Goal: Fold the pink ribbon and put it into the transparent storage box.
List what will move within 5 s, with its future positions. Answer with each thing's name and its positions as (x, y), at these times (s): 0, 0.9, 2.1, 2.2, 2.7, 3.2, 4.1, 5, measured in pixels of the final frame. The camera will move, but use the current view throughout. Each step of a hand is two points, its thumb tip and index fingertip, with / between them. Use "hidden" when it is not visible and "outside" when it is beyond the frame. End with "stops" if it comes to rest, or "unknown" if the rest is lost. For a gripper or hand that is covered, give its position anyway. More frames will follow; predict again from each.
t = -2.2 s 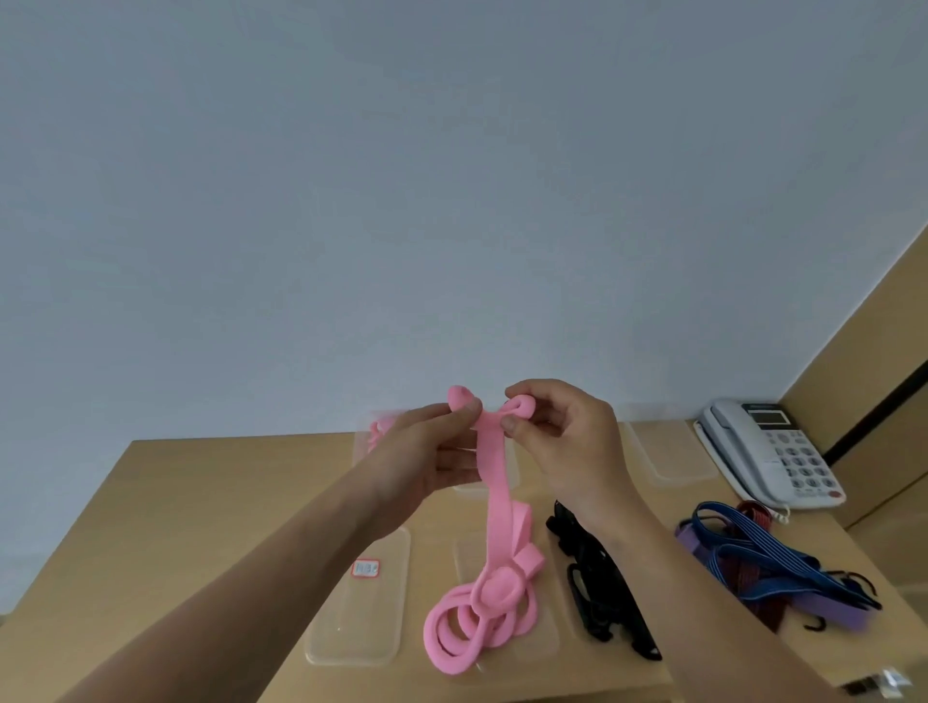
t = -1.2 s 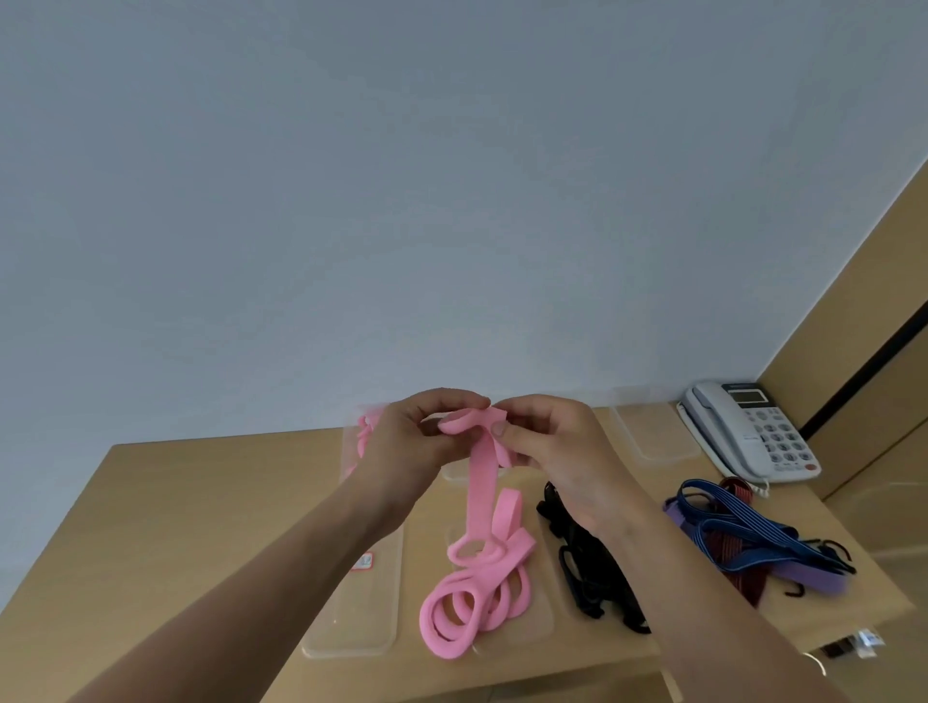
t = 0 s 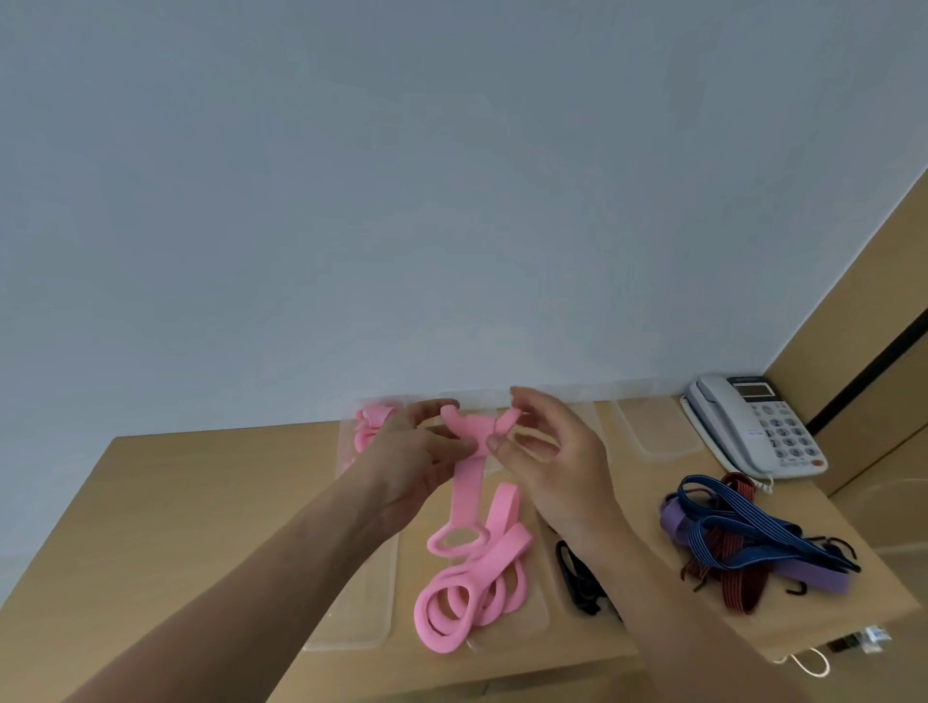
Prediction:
pink ribbon with loop ends: (470, 471) (485, 461) (490, 476) (486, 482) (491, 478) (493, 467) (482, 472) (407, 481)
left hand: (471, 452)/(464, 411) (488, 447)/(492, 416) (495, 436)/(512, 455) (494, 435)/(508, 449) (481, 495)/(485, 427) (498, 466)/(506, 460) (481, 494)/(475, 457) (399, 483)/(402, 457)
right hand: (493, 438)/(504, 397) (497, 442)/(505, 417) (497, 460)/(501, 426) (497, 471)/(504, 433) (497, 458)/(514, 413) (494, 471)/(518, 448) (485, 482)/(493, 447) (397, 506)/(396, 500)

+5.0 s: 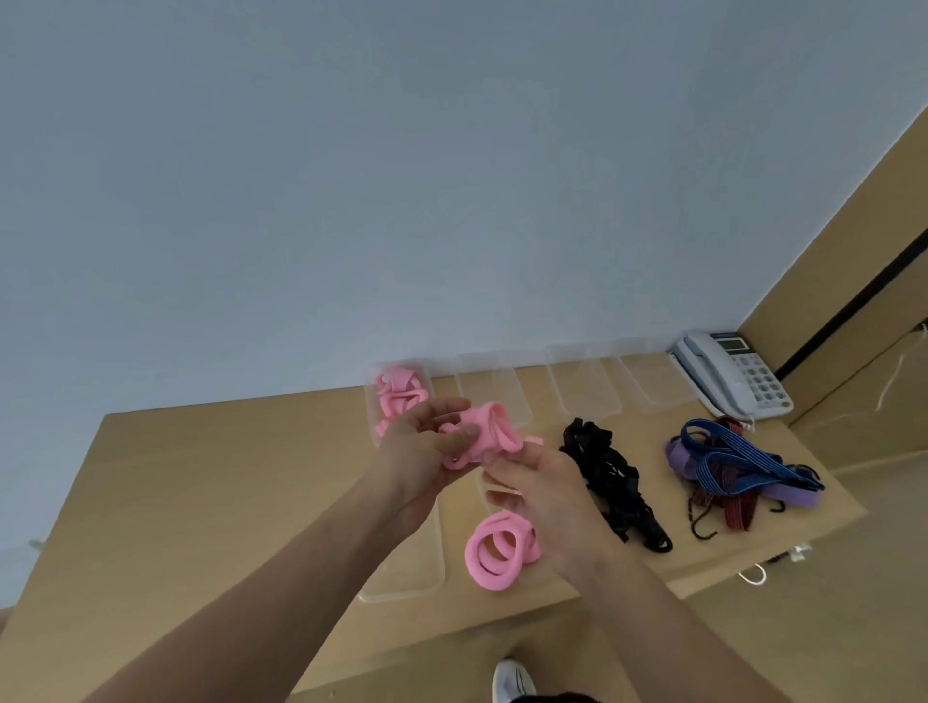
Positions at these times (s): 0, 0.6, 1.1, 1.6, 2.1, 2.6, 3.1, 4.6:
pink ribbon with loop ends: (483, 433) (489, 379) (479, 379) (474, 386) (475, 381) (485, 386) (483, 393) (475, 379)
left hand: (474, 436)/(469, 412) (482, 407)/(468, 397) (491, 423)/(486, 408) (490, 424)/(485, 412) (486, 423)/(483, 412) (486, 417)/(484, 408) (486, 421)/(482, 409) (475, 417)/(472, 395)
right hand: (480, 456)/(476, 451) (485, 390)/(483, 372) (479, 376)/(484, 373) (481, 396)/(476, 392) (479, 382)/(482, 384) (498, 386)/(490, 382) (491, 412)/(490, 393) (478, 387)/(476, 368)

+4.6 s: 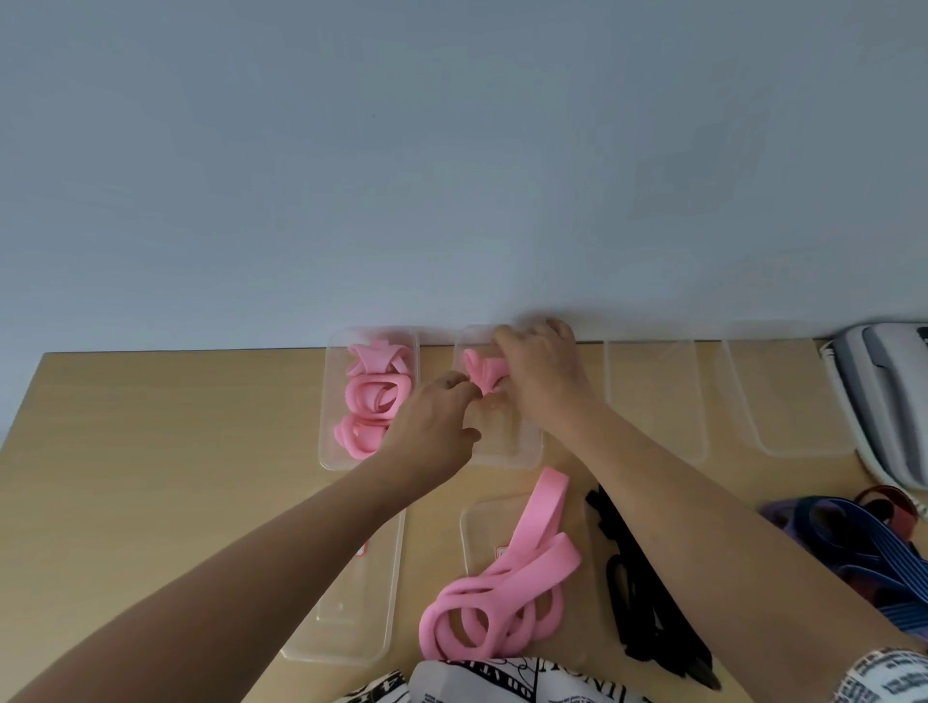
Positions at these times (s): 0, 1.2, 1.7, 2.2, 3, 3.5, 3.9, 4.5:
pink ribbon with loop ends: (500, 596) (500, 596) (500, 596) (500, 596) (500, 596) (500, 596) (500, 596) (466, 610)
left hand: (472, 432)/(476, 395) (474, 432)/(476, 397) (480, 433)/(477, 403) (477, 437)/(482, 401) (478, 430)/(481, 397) (473, 423)/(477, 394) (471, 440)/(475, 412) (441, 578)/(451, 554)
right hand: (490, 379)/(494, 346) (487, 379)/(503, 372) (492, 393)/(505, 372) (494, 364)/(497, 355) (489, 380)/(492, 363) (506, 394)/(503, 366) (543, 418)/(531, 396) (465, 610)/(471, 591)

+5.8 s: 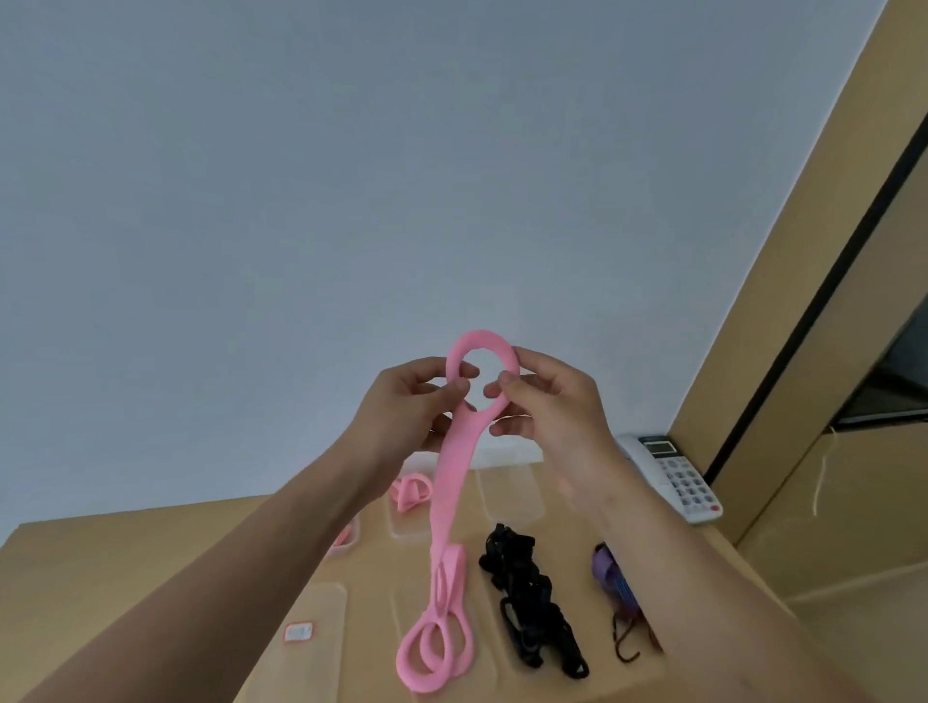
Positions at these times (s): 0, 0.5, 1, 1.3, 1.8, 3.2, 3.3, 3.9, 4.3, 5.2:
pink ribbon with loop ends: (454, 464) (527, 493) (533, 523) (504, 517) (467, 535) (457, 544) (452, 536) (465, 528) (463, 524) (476, 523)
left hand: (460, 382)/(474, 376) (505, 367)/(515, 418) (522, 449)/(511, 421) (489, 453)/(502, 439) (468, 462)/(478, 448) (476, 500)/(466, 459) (475, 510)/(465, 459) (463, 462)/(469, 476) (460, 488)/(447, 458) (473, 462)/(487, 476)
right hand: (503, 378)/(493, 352) (545, 412)/(537, 393) (556, 449)/(543, 424) (526, 449)/(517, 417) (497, 433)/(472, 458) (480, 481)/(485, 471) (479, 478)/(482, 458) (477, 488)/(473, 471) (481, 482)/(483, 439) (490, 495)/(492, 468)

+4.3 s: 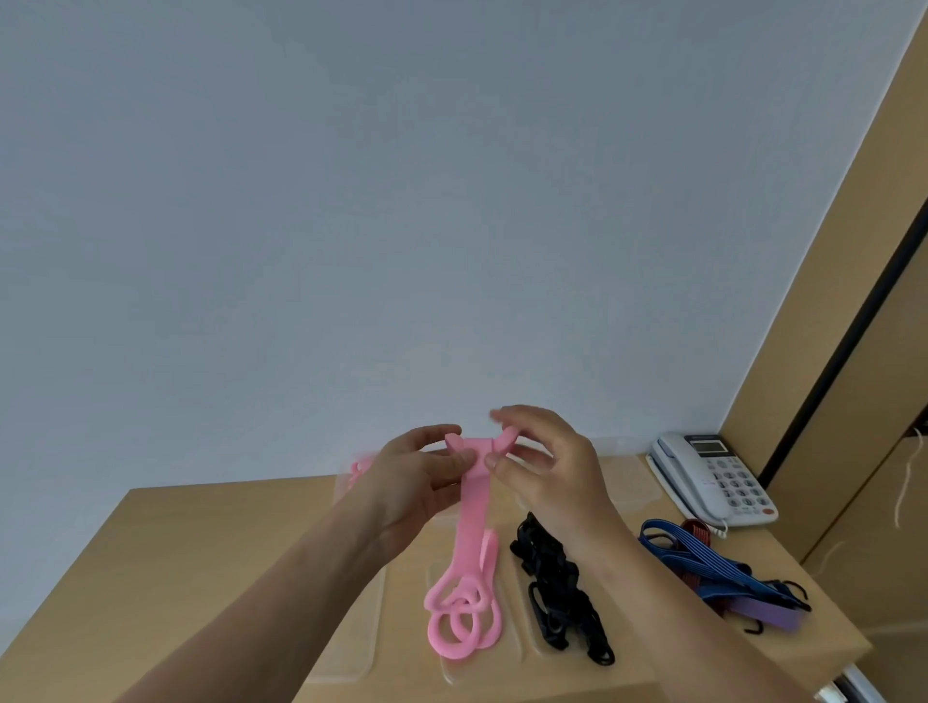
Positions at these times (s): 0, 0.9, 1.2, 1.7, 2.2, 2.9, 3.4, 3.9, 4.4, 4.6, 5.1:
pink ribbon with loop ends: (474, 496) (487, 495) (484, 482) (489, 491) (475, 485) (455, 509) (421, 535) (372, 559) (374, 547) (380, 553) (409, 488)
left hand: (470, 462)/(462, 436) (481, 438)/(497, 453) (479, 457)/(494, 446) (487, 481)/(499, 469) (470, 466)/(477, 457) (438, 526)/(446, 468) (404, 484)/(431, 526) (350, 555)/(378, 529) (348, 564)/(370, 523) (370, 545)/(386, 538) (402, 504)/(402, 472)
right hand: (488, 456)/(490, 417) (498, 468)/(498, 443) (493, 458)/(500, 422) (495, 466)/(499, 446) (475, 487)/(481, 453) (452, 502)/(467, 455) (423, 546)/(429, 495) (371, 533)/(379, 499) (358, 568)/(369, 536) (354, 573)/(379, 542) (404, 502)/(406, 481)

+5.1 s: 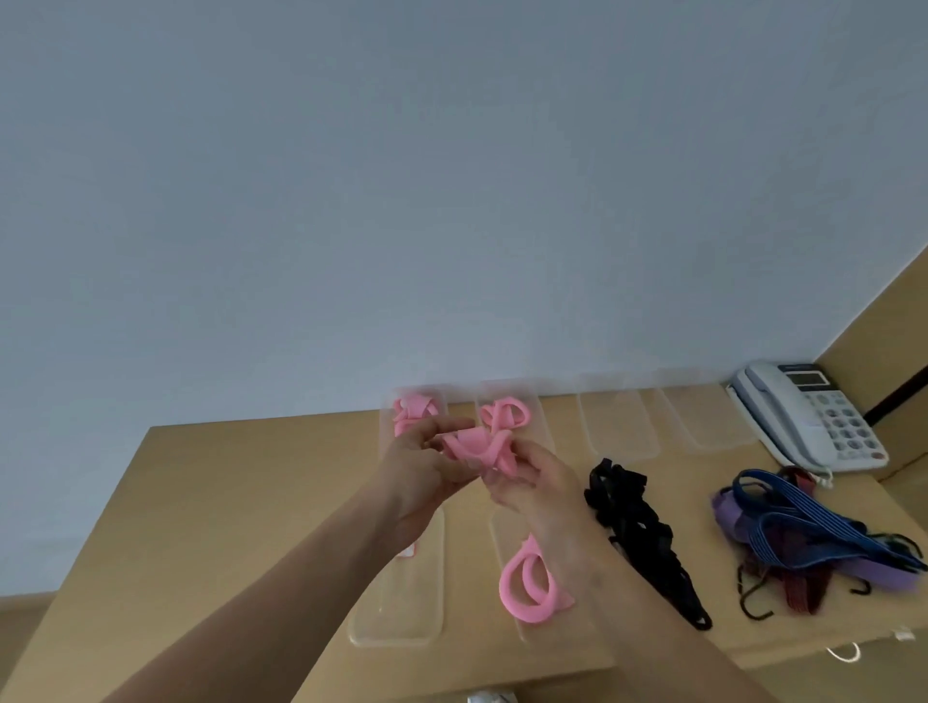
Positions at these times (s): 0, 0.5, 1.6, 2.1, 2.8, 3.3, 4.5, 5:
pink ribbon with loop ends: (480, 448) (518, 426) (502, 441) (513, 448) stops
pink ribbon with loop ends: (532, 578) (532, 578) (532, 578) (537, 558) (540, 540) (542, 521) outside outside
left hand: (476, 473)/(472, 431) (531, 457)/(505, 439) (499, 469)/(496, 450) (500, 509)/(500, 490) (483, 553)/(525, 519) (545, 410)/(566, 418) outside/(887, 404) outside
right hand: (481, 473)/(482, 446) (518, 433)/(530, 400) (509, 446)/(501, 423) (544, 508)/(540, 502) (551, 534)/(546, 532) (606, 400)/(592, 400) outside outside

